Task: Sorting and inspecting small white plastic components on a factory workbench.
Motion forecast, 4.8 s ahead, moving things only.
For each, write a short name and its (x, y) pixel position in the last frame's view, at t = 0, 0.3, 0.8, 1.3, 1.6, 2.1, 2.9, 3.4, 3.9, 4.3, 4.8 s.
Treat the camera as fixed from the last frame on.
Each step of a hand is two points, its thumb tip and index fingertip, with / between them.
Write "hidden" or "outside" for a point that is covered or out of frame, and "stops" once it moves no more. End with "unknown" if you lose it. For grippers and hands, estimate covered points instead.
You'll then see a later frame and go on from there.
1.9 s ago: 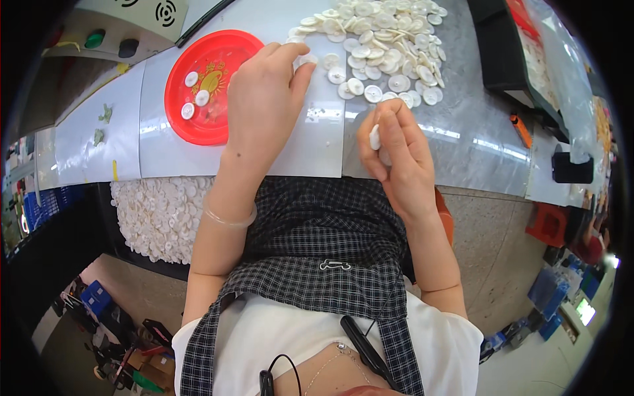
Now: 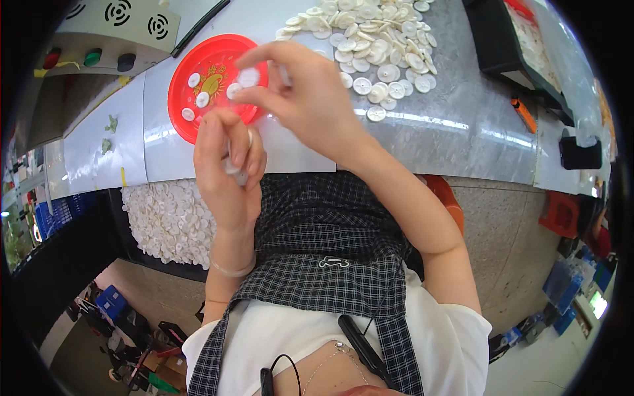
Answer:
handful of white plastic gears: (236, 168) (255, 186) (258, 151) (258, 146) (261, 143) (268, 143) (211, 125) (250, 140) (294, 159) (302, 165) (304, 168)
handful of white plastic gears: (284, 75) (301, 80) (331, 91) (363, 105) (360, 118) (356, 115) hidden hidden (380, 136) (378, 146) (398, 147)
white plastic gear: (249, 77) (234, 53) stops
white plastic gear: hidden hidden (316, 64) (311, 102) (310, 106) (317, 110) (215, 76) stops
white plastic gear: hidden (276, 44) (276, 44) (276, 44) (276, 44) (276, 44) (276, 44) (286, 42) (316, 126) (328, 150) (329, 150)
white plastic gear: hidden hidden hidden (316, 74) (316, 74) (316, 74) (316, 74) (324, 90) (369, 108) (368, 120) (404, 124)
left hand: (205, 119)/(240, 117) (246, 130)/(273, 125) (282, 132)/(284, 118) (291, 119)/(284, 110) (292, 117)/(285, 112) (287, 122)/(287, 118) (236, 93)/(232, 84) (288, 50)/(272, 45) (310, 116)/(320, 120) (333, 164)/(336, 135) (337, 168)/(336, 137)
right hand: (248, 95)/(253, 66) (308, 41)/(318, 32) (317, 60)/(322, 52) (311, 107)/(313, 105) (306, 117)/(317, 109) (313, 110)/(317, 114) (348, 61)/(344, 56) (333, 93)/(341, 91) (379, 101)/(352, 116) (378, 111)/(356, 127) (413, 114)/(396, 124)

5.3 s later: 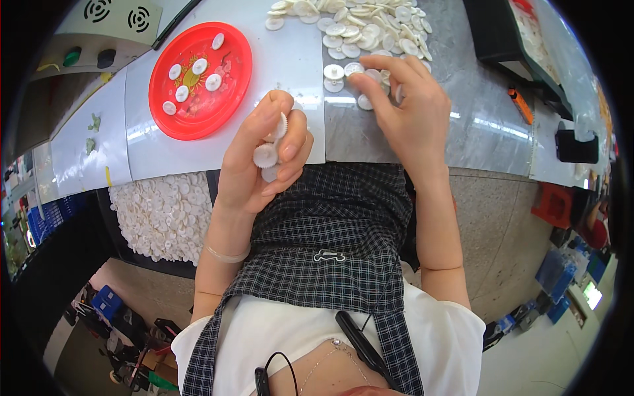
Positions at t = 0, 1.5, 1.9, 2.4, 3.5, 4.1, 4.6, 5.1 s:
handful of white plastic gears: (267, 156) (282, 129) (266, 121) (284, 97) (291, 153) (295, 158) (285, 165) (158, 239)
handful of white plastic gears: (399, 94) (402, 106) (394, 116) (419, 117) (409, 123) (408, 138) (401, 137) hidden
white plastic gear: hidden (297, 81) (270, 105) hidden hidden hidden hidden hidden
white plastic gear: hidden (333, 82) (333, 82) (333, 81) (315, 104) (321, 113) (310, 120) (152, 211)
white plastic gear: hidden hidden (365, 95) (363, 95) (363, 108) (358, 124) (348, 125) hidden
left hand: (267, 106)/(297, 94) (281, 80)/(302, 86) (246, 76)/(274, 87) (327, 87)/(324, 75) (297, 103)/(318, 114) (302, 109)/(325, 120) (294, 115)/(315, 128) (148, 214)/(159, 205)
right hand: (359, 78)/(370, 64) (360, 93)/(365, 63) (349, 102)/(355, 72) (374, 109)/(376, 84) (352, 131)/(372, 100) (346, 147)/(376, 113) (336, 148)/(367, 117) (162, 217)/(166, 238)

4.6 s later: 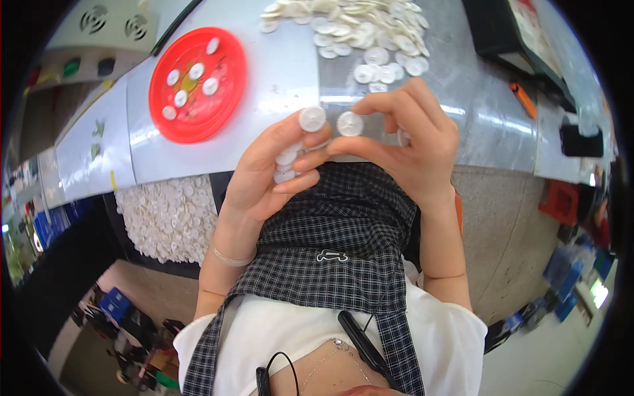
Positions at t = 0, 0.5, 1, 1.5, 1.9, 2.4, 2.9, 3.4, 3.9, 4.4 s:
pile of white plastic gears: (369, 26) (369, 26) (369, 26) (369, 26) (344, 21) (344, 41) stops
handful of white plastic gears: (287, 163) (164, 237) hidden hidden hidden hidden hidden hidden hidden hidden
white plastic gear: (312, 119) (158, 209) hidden hidden hidden hidden hidden hidden hidden hidden
white plastic gear: hidden hidden hidden hidden hidden (334, 115) (334, 115) (336, 115) (322, 129) (327, 137)
white plastic gear: hidden hidden hidden hidden hidden (392, 100) (392, 100) (383, 93) (392, 111) (374, 127)
left hand: (296, 115)/(317, 127) (154, 212)/(165, 203) (168, 206)/(169, 191) (236, 200)/(241, 187) (316, 182)/(325, 168) (396, 187)/(404, 167) (380, 222)/(382, 209) (331, 123)/(325, 115) (303, 123)/(332, 127) (308, 129)/(337, 132)
right hand: (338, 147)/(368, 116) (167, 215)/(171, 236) (246, 232)/(249, 223) (402, 47)/(416, 16) (374, 58)/(382, 17) (438, 65)/(436, 48) (397, 112)/(394, 92) (392, 106)/(387, 83) (389, 124)/(400, 88) (370, 142)/(380, 99)

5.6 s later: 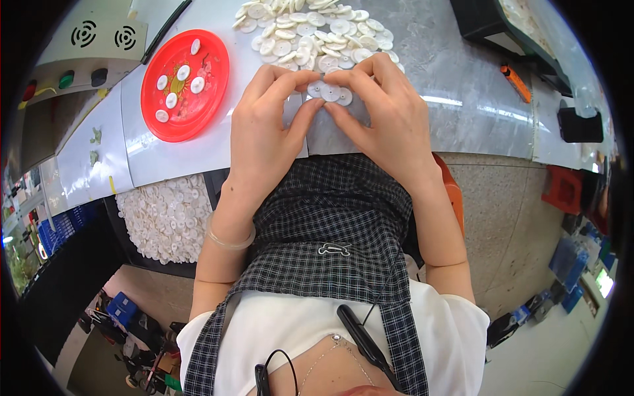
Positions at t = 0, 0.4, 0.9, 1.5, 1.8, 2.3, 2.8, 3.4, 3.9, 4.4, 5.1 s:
white plastic gear: (316, 89) (311, 99) (270, 104) (277, 107) (289, 123) hidden hidden hidden hidden hidden hidden
white plastic gear: hidden hidden hidden (374, 92) (369, 101) (432, 97) hidden hidden hidden hidden hidden
white plastic gear: hidden hidden hidden (360, 111) (360, 111) (360, 111) (334, 118) (308, 108) hidden hidden hidden
white plastic gear: hidden hidden hidden (366, 88) (366, 88) (366, 88) (364, 89) (385, 91) (380, 99) (379, 112) (354, 134)
small bunch of white gears: hidden hidden (281, 142) (287, 146) (286, 136) hidden hidden (306, 143) (293, 135) (278, 127) (286, 144)
small bunch of white gears: hidden hidden (394, 112) (394, 118) (395, 122) (429, 110) (414, 123) (395, 140) (383, 143) (381, 144) (364, 163)
left hand: (314, 103)/(314, 76) (310, 108)/(302, 91) (249, 100)/(295, 101) (255, 103)/(303, 105) (280, 108)/(310, 104) (349, 127)/(347, 100) (328, 113)/(335, 119) (297, 109)/(316, 109) (271, 91)/(292, 113) (277, 87)/(295, 114) (340, 154)/(342, 114)
right hand: (336, 104)/(335, 80) (342, 110)/(342, 89) (352, 107)/(353, 98) (366, 103)/(357, 75) (350, 119)/(351, 82) (419, 94)/(422, 72) (374, 93)/(375, 82) (396, 88)/(371, 90) (387, 96)/(357, 99) (383, 103)/(352, 111) (353, 119)/(343, 146)

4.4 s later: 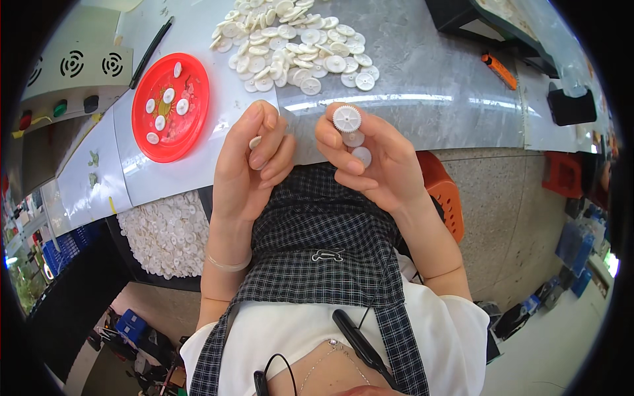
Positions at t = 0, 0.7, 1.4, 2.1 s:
white plastic gear: (347, 119) (325, 143) (147, 123) (147, 123)
small bunch of white gears: (256, 143) (267, 158) (171, 139) hidden
small bunch of white gears: (358, 148) (343, 169) hidden hidden
left hand: (252, 104)/(271, 128) (320, 162)/(318, 123) (207, 107)/(193, 86) (312, 111)/(299, 90)
right hand: (357, 108)/(326, 120) (329, 127)/(321, 154) (369, 97)/(378, 74) (356, 106)/(369, 80)

